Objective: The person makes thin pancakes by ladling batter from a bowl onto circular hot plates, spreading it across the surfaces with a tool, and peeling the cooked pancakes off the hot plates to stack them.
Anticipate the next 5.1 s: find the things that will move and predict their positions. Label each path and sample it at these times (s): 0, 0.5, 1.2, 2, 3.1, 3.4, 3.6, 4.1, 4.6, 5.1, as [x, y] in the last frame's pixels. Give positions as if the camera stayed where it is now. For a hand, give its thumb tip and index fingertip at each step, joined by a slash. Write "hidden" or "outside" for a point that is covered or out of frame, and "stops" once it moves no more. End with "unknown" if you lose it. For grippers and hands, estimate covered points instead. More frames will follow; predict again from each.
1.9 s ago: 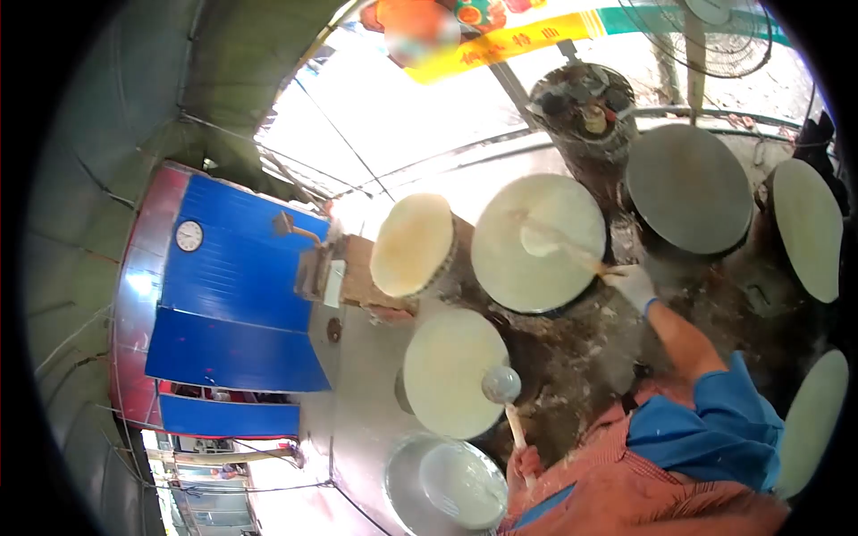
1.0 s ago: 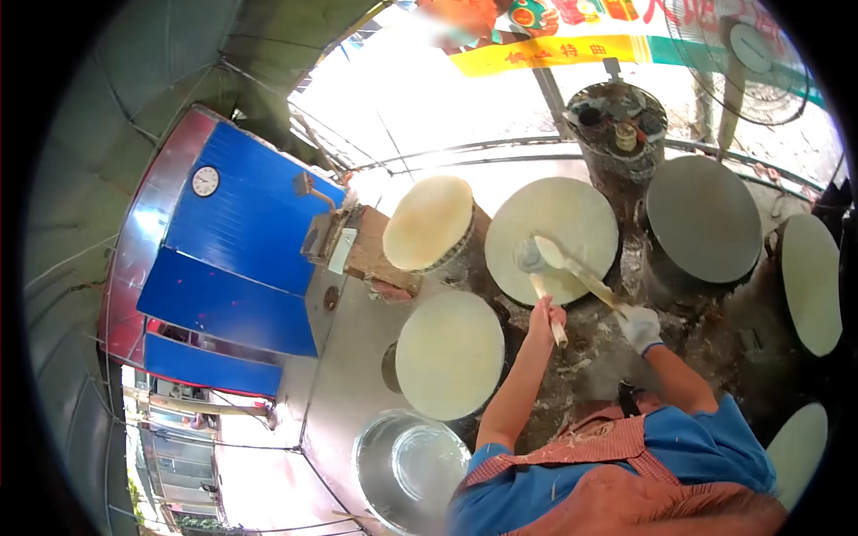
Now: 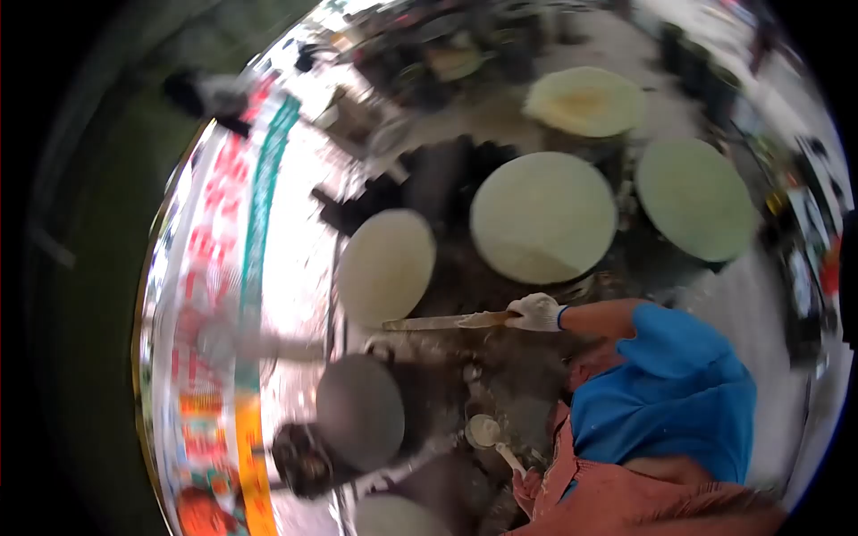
metal ladle with wooden handle: [500, 449] [527, 360] [689, 318] [711, 330] [712, 385] [713, 362] [682, 355] [612, 362] [623, 350] [641, 372]
long wooden spreader stick: [453, 322] [747, 269] [788, 275] [768, 284] [698, 126] [703, 36] [707, 8] [637, 30] [636, 7] [637, 53]
thin round pancake: [696, 198] [696, 198] [696, 198] [696, 198] [689, 162] [699, 113] [719, 100] [716, 74] [563, 50] [582, 104]
left hand: [506, 467]/[517, 483] [521, 384]/[520, 403] [682, 343]/[687, 361] [712, 360]/[724, 365] [718, 407]/[724, 395] [716, 387]/[725, 376] [688, 382]/[695, 369] [623, 385]/[632, 374] [633, 368]/[644, 367] [635, 379]/[652, 383]
right hand: [510, 325]/[515, 316] [747, 304]/[748, 302] [796, 314]/[799, 311] [805, 303]/[806, 292] [747, 142]/[743, 136] [753, 93]/[751, 91] [756, 64]/[754, 62] [668, 22]/[665, 19] [635, 35]/[634, 43] [642, 93]/[645, 97]

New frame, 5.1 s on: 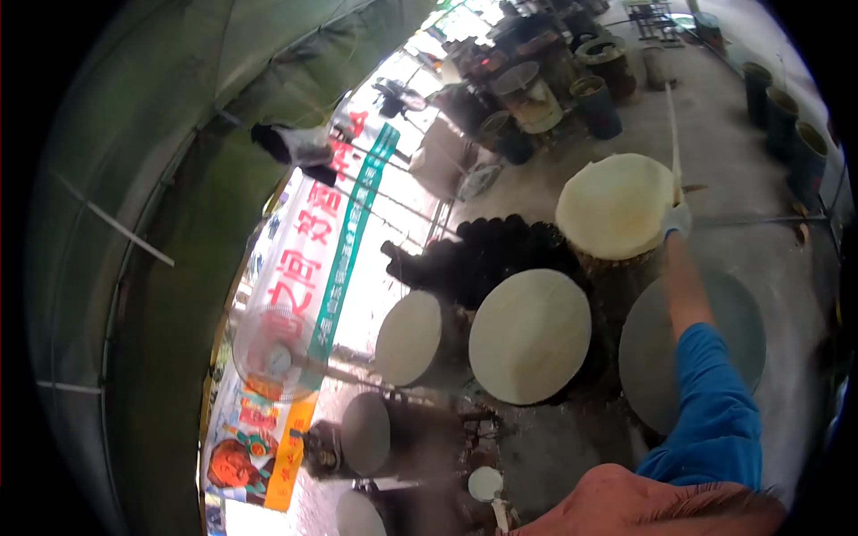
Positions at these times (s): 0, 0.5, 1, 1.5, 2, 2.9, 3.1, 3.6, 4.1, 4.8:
metal ladle with wooden handle: [497, 507] outside outside outside hidden outside outside [343, 435] [297, 440] [346, 481]
long wooden spreader stick: [674, 147] [522, 368] outside outside outside outside [428, 506] [350, 418] [347, 411] [351, 423]
thin round pancake: [617, 205] hidden hidden hidden hidden hidden [560, 248] stops
left hand: [491, 508]/[498, 518] outside outside outside unknown
right hand: [672, 205]/[677, 208] [522, 378]/[528, 373] outside outside outside outside [449, 477]/[452, 468] [379, 416]/[379, 412] [364, 419]/[367, 420] [367, 433]/[370, 430]

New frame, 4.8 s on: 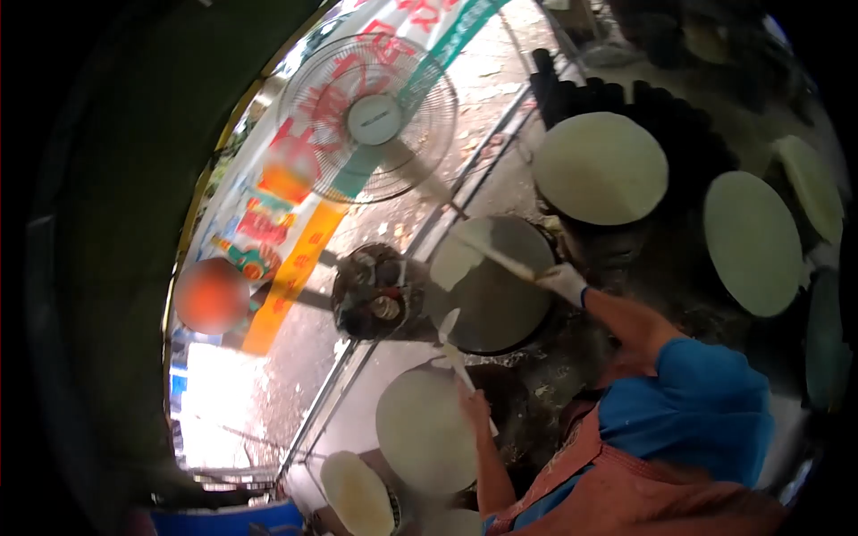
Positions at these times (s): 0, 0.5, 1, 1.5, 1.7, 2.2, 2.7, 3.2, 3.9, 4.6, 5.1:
metal ladle with wooden handle: [456, 359] [483, 376] [500, 380] [521, 409] [523, 420] [526, 432] [532, 446] [522, 472] [534, 505] [553, 438] [557, 423]
long wooden spreader stick: [503, 259] [491, 269] [491, 246] [492, 290] [453, 246] [457, 280] [481, 308] [541, 329] [547, 288] [571, 244] [494, 211]
left hand: [480, 391]/[457, 373] [520, 407]/[494, 398] [539, 409]/[512, 403] [562, 431]/[538, 429] [567, 435]/[544, 435] [574, 445]/[548, 448] [579, 461]/[551, 465] [559, 494]/[540, 485] [564, 532]/[559, 511] [571, 475]/[569, 465] [567, 459]/[567, 457]
right hand: [535, 282]/[533, 278] [532, 262]/[531, 263] [524, 247]/[525, 248] [531, 259]/[529, 260] [507, 239]/[507, 239] [497, 245]/[498, 244] [512, 252]/[512, 251] [595, 341]/[592, 332] [577, 310]/[580, 307] [582, 276]/[585, 276] [535, 225]/[536, 222]

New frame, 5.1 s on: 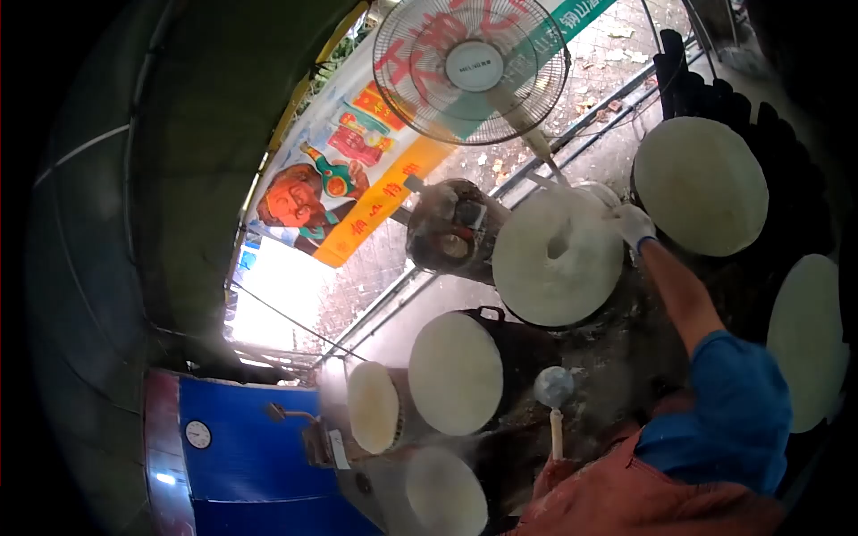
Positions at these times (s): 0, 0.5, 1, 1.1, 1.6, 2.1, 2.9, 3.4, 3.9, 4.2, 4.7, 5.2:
metal ladle with wooden handle: [556, 419] [525, 419] [518, 392] [512, 370] [547, 317] [545, 367] [650, 386] [651, 377] [661, 376] [660, 372] [651, 348] [648, 316]
long wooden spreader stick: [579, 194] [581, 273] [574, 255] [603, 234] [599, 298] [619, 322] [774, 306] [754, 267] [781, 265] [697, 285] [668, 255] [616, 141]
thin round pancake: [700, 186] [700, 186] [700, 186] [700, 186] [700, 186] [700, 186] [700, 186] [700, 186] [700, 186] [700, 186] [684, 176] [670, 150]
left hand: [547, 455]/[549, 453] [534, 458]/[534, 463] [521, 420]/[518, 432] [516, 398]/[515, 407] [551, 331]/[552, 342] [540, 396]/[557, 383] [636, 407]/[649, 408] [636, 403]/[653, 398] [650, 397]/[646, 415] [645, 396]/[649, 411] [627, 372]/[641, 379] [638, 345]/[642, 347]
right hand: [615, 224]/[617, 220] [620, 300]/[619, 298] [629, 262]/[636, 261] [637, 262]/[645, 261] [638, 328]/[642, 324] [664, 361]/[672, 345] [793, 370]/[797, 366] [774, 329]/[779, 317] [798, 330]/[803, 321] [752, 279]/[750, 262] [713, 208]/[713, 205] [682, 121]/[680, 115]

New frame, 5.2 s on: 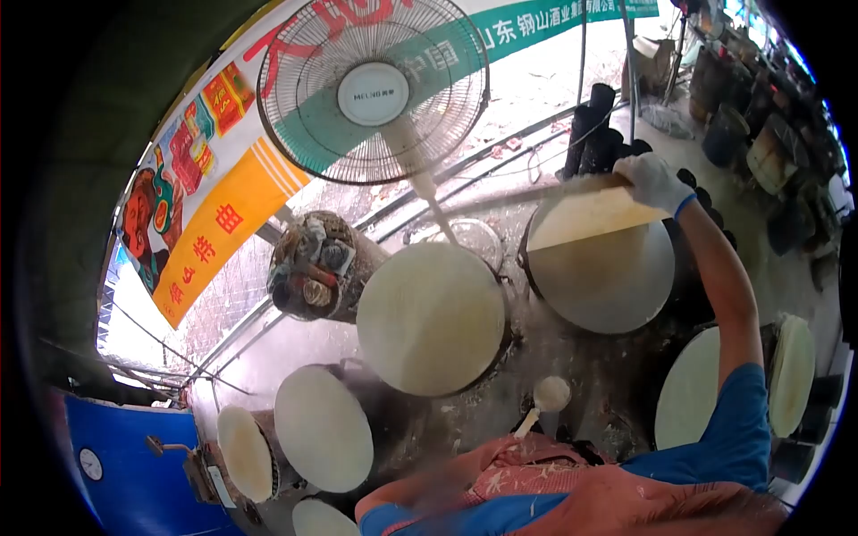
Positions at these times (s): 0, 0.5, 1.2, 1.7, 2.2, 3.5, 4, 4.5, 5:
metal ladle with wooden handle: [535, 415] [549, 421] [658, 490] outside outside hidden hidden hidden hidden
long wooden spreader stick: [523, 196] [782, 98] hidden [811, 424] outside outside hidden hidden hidden
thin round pancake: [594, 214] [706, 143] [807, 381] [807, 368] stops
left hand: [520, 452]/[525, 448] [539, 450]/[540, 448] [664, 487]/[657, 488] outside outside unknown
right hand: [626, 183]/[625, 174] [781, 165]/[779, 165] [807, 440]/[804, 439] [808, 425]/[806, 421] outside outside unknown

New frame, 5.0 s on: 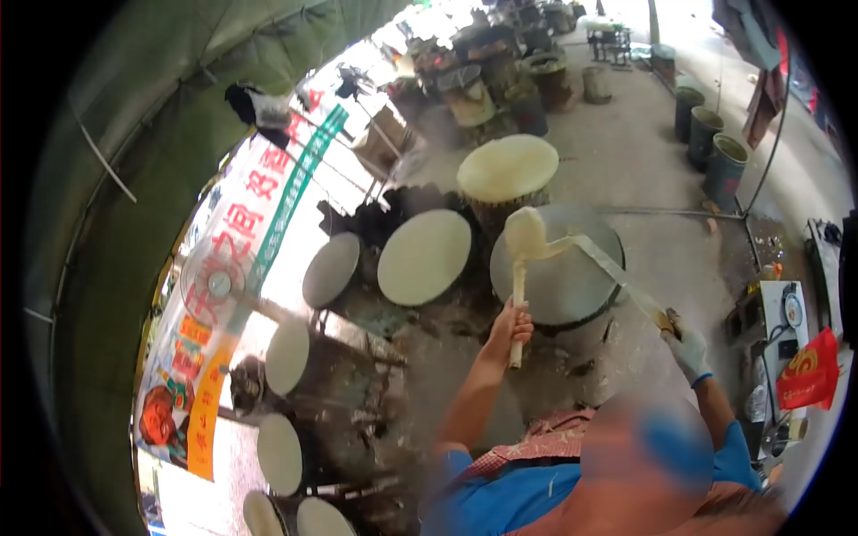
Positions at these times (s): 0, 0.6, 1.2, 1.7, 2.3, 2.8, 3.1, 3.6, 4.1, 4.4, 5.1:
metal ladle with wooden handle: [519, 276] [520, 211] [475, 305] [478, 315] [460, 353] [456, 368] [456, 376] [451, 384] [449, 398] [437, 405] [408, 420]
long wooden spreader stick: [622, 279] [588, 243] [543, 250] [598, 233] [565, 246] [552, 225] [566, 244] [530, 228] [522, 256] [621, 310] [534, 326]
left hand: [524, 304]/[524, 298] [520, 252]/[513, 228] [474, 349]/[469, 324] [477, 357]/[469, 331] [472, 388]/[458, 372] [477, 396]/[459, 385] [479, 405]/[460, 396] [477, 412]/[456, 400] [473, 427]/[452, 416] [450, 437]/[437, 424] [405, 461]/[419, 441]
right hand: [662, 334]/[663, 326] [614, 296]/[618, 290] [569, 287]/[575, 283] [598, 278]/[597, 282] [602, 262]/[603, 266] [593, 249]/[593, 252] [596, 253]/[595, 255] [578, 242]/[579, 243] [580, 250]/[579, 251] [664, 313]/[664, 316] [550, 364]/[554, 359]

